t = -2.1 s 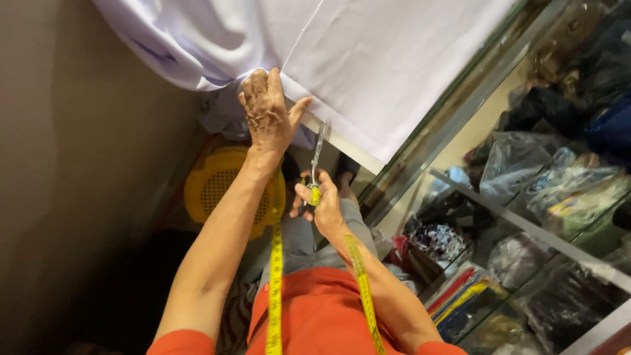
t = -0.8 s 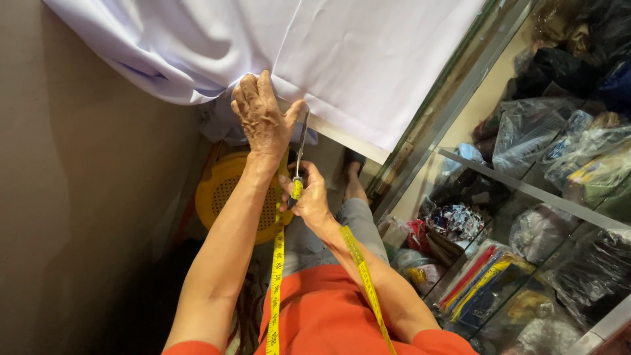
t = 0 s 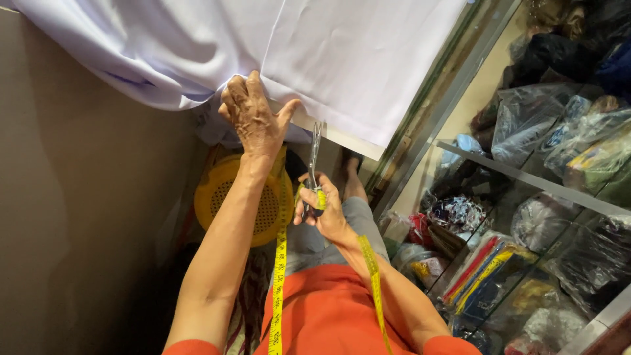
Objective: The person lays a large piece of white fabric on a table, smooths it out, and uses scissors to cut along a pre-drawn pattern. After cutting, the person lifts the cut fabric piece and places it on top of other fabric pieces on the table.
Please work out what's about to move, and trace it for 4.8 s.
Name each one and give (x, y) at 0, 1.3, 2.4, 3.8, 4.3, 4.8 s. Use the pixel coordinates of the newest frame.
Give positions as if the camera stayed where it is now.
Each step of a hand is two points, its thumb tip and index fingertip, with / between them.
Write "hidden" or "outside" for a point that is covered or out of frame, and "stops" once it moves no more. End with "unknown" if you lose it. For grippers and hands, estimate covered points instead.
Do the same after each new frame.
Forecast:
yellow-handled scissors: (314, 173) (309, 167) (354, 123) (426, 113) outside outside
left hand: (299, 105)/(256, 74) (298, 106)/(255, 74) (281, 99)/(280, 90) (282, 82)/(277, 84) (318, 59)/(281, 72) (358, 26)/(299, 58)
right hand: (301, 189)/(302, 179) (293, 182)/(299, 171) (338, 142)/(356, 125) (405, 145)/(424, 114) outside outside

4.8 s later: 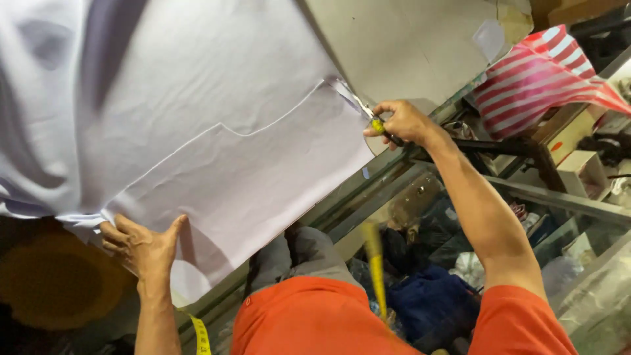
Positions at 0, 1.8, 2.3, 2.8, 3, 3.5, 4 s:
yellow-handled scissors: (371, 116) (364, 70) (366, 68) (362, 57) (361, 53) (356, 48) (352, 49)
left hand: (185, 217)/(120, 221) (190, 227)/(189, 238) unknown
right hand: (365, 135)/(369, 123) (381, 85)/(364, 73) (389, 74)/(368, 71) (383, 65)/(361, 60) (379, 59)/(357, 58) (374, 51)/(355, 57) (369, 54)/(348, 56)

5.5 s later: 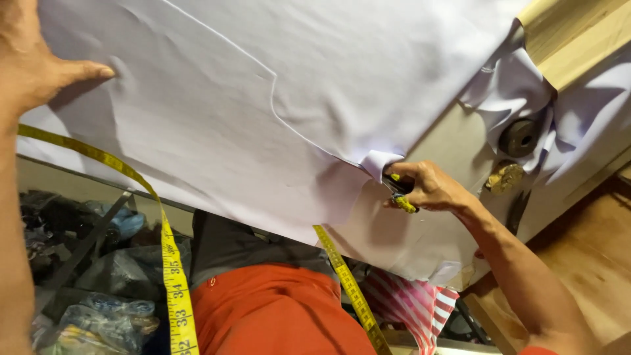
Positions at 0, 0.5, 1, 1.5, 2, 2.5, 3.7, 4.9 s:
yellow-handled scissors: (390, 184) (380, 187) (364, 181) (351, 174) (341, 171) (330, 166) (311, 160) (275, 152)
right hand: (385, 209)/(384, 188) (371, 210)/(388, 189) (360, 206)/(373, 186) (348, 204)/(362, 183) (337, 201)/(345, 173) (326, 198)/(332, 168) (303, 190)/(311, 161) (253, 179)/(269, 162)

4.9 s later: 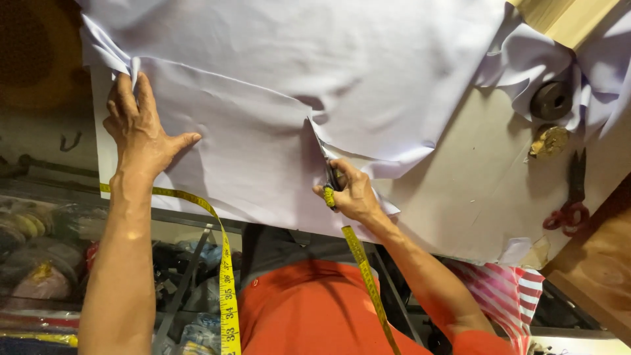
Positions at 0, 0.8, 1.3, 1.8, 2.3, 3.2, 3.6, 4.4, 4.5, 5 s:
yellow-handled scissors: (327, 164) (310, 167) (306, 165) (326, 166) (345, 140) (315, 150) (345, 131) (339, 116) (338, 114) (330, 110)
left hand: (199, 137)/(139, 73) (200, 137)/(139, 74) (200, 139)/(143, 75) (200, 139)/(142, 76) (200, 138)/(140, 75) (200, 137)/(138, 74) (202, 136)/(141, 75) (205, 137)/(135, 68) (205, 137)/(135, 67) (199, 139)/(129, 65)
right hand: (315, 188)/(324, 172) (292, 181)/(305, 173) (286, 178)/(299, 165) (313, 184)/(317, 170) (343, 163)/(342, 148) (297, 166)/(309, 155) (347, 156)/(343, 141) (347, 143)/(339, 125) (347, 142)/(339, 126) (338, 136)/(329, 115)

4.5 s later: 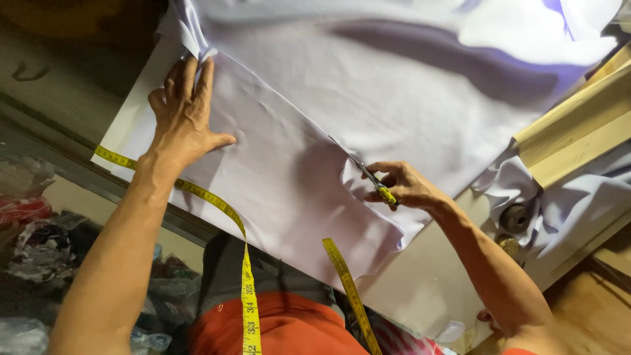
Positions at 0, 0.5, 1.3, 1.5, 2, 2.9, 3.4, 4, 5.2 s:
yellow-handled scissors: (366, 172) (359, 164) (345, 149) (343, 148) (335, 141) (310, 120) (300, 113) (288, 105) (258, 78)
left hand: (236, 144)/(206, 58) (231, 144)/(204, 55) (231, 144)/(202, 47) (231, 144)/(203, 49) (232, 144)/(204, 48) (232, 145)/(200, 45) stops
right hand: (368, 198)/(362, 181) (360, 190)/(354, 168) (346, 177)/(341, 154) (346, 175)/(340, 154) (335, 165)/(333, 146) (310, 147)/(306, 125) (299, 138)/(297, 116) (286, 130)/(285, 109) (250, 102)/(252, 83)

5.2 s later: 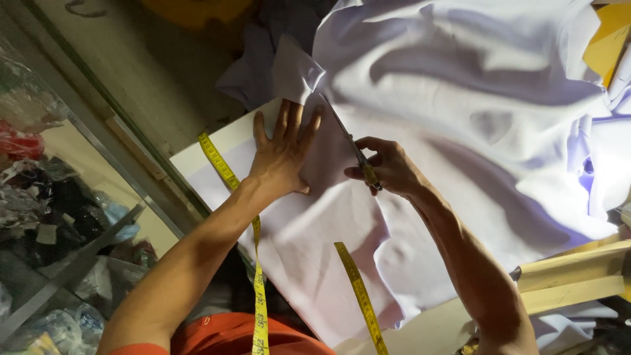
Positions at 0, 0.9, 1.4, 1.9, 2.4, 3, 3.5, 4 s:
yellow-handled scissors: (359, 156) (355, 145) (362, 143) (398, 176) (421, 351) outside stops
white fabric pattern piece: (320, 222) (320, 222) (320, 222) (320, 222) (320, 222) (291, 220) (291, 215) (291, 227)
left hand: (304, 192)/(318, 111) (303, 196)/(319, 114) (304, 197)/(320, 116) (303, 196)/(318, 115) (296, 180)/(274, 117) (236, 148)/(219, 126) (212, 145)/(208, 136) (239, 142)/(232, 138)
right hand: (346, 175)/(348, 154) (347, 165)/(351, 144) (354, 165)/(356, 144) (392, 201)/(398, 175) (401, 344)/outside (375, 347)/outside (373, 340)/(381, 350) (333, 305)/(342, 318)

